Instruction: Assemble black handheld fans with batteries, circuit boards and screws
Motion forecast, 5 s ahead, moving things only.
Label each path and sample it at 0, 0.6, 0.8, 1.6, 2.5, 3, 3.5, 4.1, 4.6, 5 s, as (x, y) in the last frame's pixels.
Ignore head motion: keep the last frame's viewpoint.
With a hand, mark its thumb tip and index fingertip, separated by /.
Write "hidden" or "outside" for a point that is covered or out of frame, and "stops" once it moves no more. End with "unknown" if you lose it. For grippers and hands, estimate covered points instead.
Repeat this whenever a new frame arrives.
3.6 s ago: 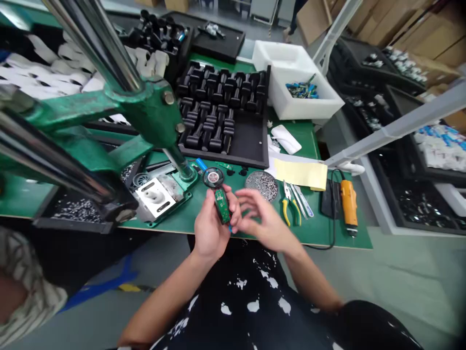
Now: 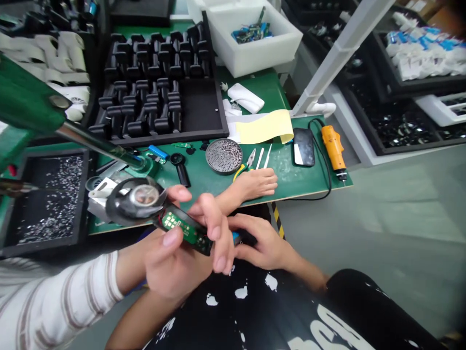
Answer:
black handheld fan body with circuit board: (166, 216) (180, 199) (179, 187) (186, 178) (184, 169) (188, 169) stops
blue cylindrical battery: (235, 238) (247, 208) (233, 195) (211, 191) (190, 201) hidden hidden hidden hidden hidden
small white adhesive pad: hidden hidden hidden hidden (221, 141) (190, 184) stops
left hand: (187, 216)/(192, 202) (197, 197)/(198, 186) (193, 185)/(190, 177) (188, 181)/(194, 175) (176, 169)/(197, 167) (175, 169)/(199, 178) (174, 168)/(202, 173) (200, 184)/(201, 168) (203, 180)/(202, 174) (188, 184)/(198, 167)
right hand: (227, 261)/(217, 227) (236, 217)/(231, 198) (229, 204)/(222, 185) (238, 139)/(238, 135) (221, 134)/(226, 136) (194, 177)/(198, 178) (195, 175)/(199, 178) (194, 174)/(196, 177) (193, 171)/(193, 169) (198, 181)/(187, 178)

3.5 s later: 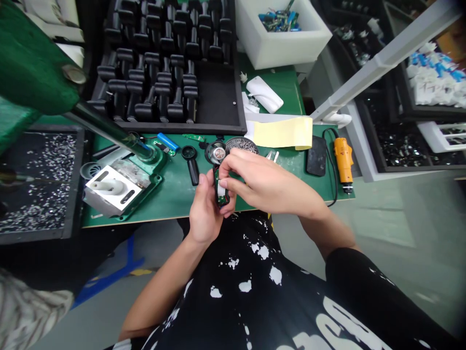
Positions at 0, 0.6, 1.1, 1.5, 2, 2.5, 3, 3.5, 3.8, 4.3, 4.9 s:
black handheld fan body with circuit board: (218, 172) (217, 171) (217, 172) (217, 173) (218, 173) (221, 175) (224, 175) (220, 173) (222, 172) (222, 172) (200, 169)
left hand: (205, 170)/(230, 177) (227, 188)/(226, 170) (230, 185)/(228, 177) (218, 190)/(225, 170) (219, 190)/(227, 172) (219, 190)/(229, 174) (218, 184)/(235, 182) (220, 177)/(230, 172) (221, 178)/(231, 171) (227, 175)/(228, 176) (208, 166)/(214, 170)
right hand: (224, 180)/(228, 183) (223, 178)/(223, 181) (226, 176)/(226, 174) (229, 187)/(218, 183) (227, 186)/(218, 184) (230, 188)/(223, 185) (232, 186)/(227, 186) (232, 183)/(229, 184) (231, 186)/(220, 178) (227, 181)/(225, 181) (282, 152)/(281, 158)

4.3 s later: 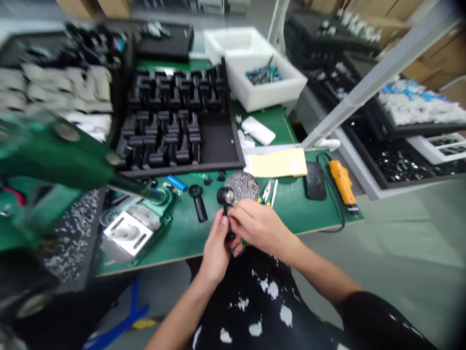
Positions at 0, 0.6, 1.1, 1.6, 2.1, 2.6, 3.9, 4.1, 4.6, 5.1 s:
black handheld fan body with circuit board: (227, 210) (208, 214) (220, 221) (209, 248) (224, 251) (221, 256) (215, 252) (214, 253) (216, 255) (221, 252)
blue cylindrical battery: (231, 250) hidden hidden (241, 231) (242, 221) (248, 221) (224, 251) (221, 250) (221, 246) (223, 244)
left hand: (231, 214)/(233, 212) (214, 213)/(220, 212) (222, 222)/(218, 209) (215, 248)/(216, 237) (228, 232)/(226, 216) (226, 231)/(224, 222) (208, 228)/(221, 217) (206, 228)/(221, 216) (212, 228)/(223, 215) (221, 232)/(221, 215)
right hand: (232, 219)/(230, 218) (280, 183)/(280, 188) (219, 241)/(213, 213) (225, 237)/(219, 230) (235, 230)/(225, 216) (244, 226)/(235, 213) (226, 277)/(216, 234) (224, 278)/(213, 232) (225, 273)/(217, 227) (227, 263)/(220, 228)

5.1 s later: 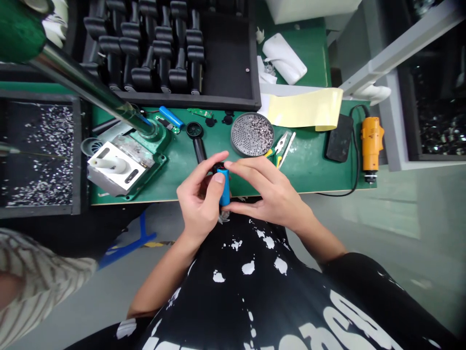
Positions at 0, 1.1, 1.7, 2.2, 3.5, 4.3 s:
black handheld fan body with circuit board: (221, 196) (223, 193) (224, 191) (231, 197) (216, 162) (181, 164)
blue cylindrical battery: (225, 188) (227, 186) (227, 186) (233, 196) hidden hidden
left hand: (223, 173)/(224, 156) (229, 178)/(227, 151) (228, 177)/(225, 149) (235, 186)/(221, 150) (222, 172)/(225, 161) (193, 178)/(190, 170)
right hand: (228, 208)/(223, 167) (232, 208)/(225, 170) (234, 210)/(225, 171) (230, 186)/(226, 168) (235, 216)/(222, 214) (255, 150)/(250, 144)

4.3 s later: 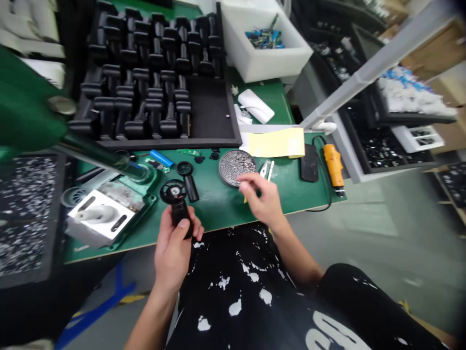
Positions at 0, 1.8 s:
black handheld fan body with circuit board: (178, 206) (213, 206)
metal tweezers: (271, 171) (256, 216)
left hand: (191, 218)/(187, 210) (205, 192)/(217, 187)
right hand: (245, 185)/(240, 179) (234, 214)/(231, 204)

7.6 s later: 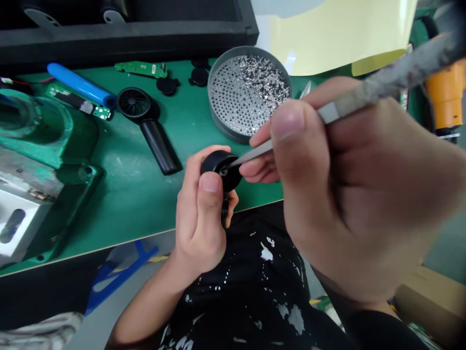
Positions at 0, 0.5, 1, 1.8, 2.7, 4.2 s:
black handheld fan body with circuit board: (222, 183) (226, 186) (214, 185) (211, 183) (198, 181) (299, 222)
metal tweezers: hidden (354, 92) (352, 185) (304, 171) (368, 153) (446, 107)
left hand: (212, 163)/(224, 152) (214, 167)/(237, 154) (195, 152)/(228, 147) (192, 150)/(225, 148) (249, 180)/(214, 147) (284, 177)/(303, 182)

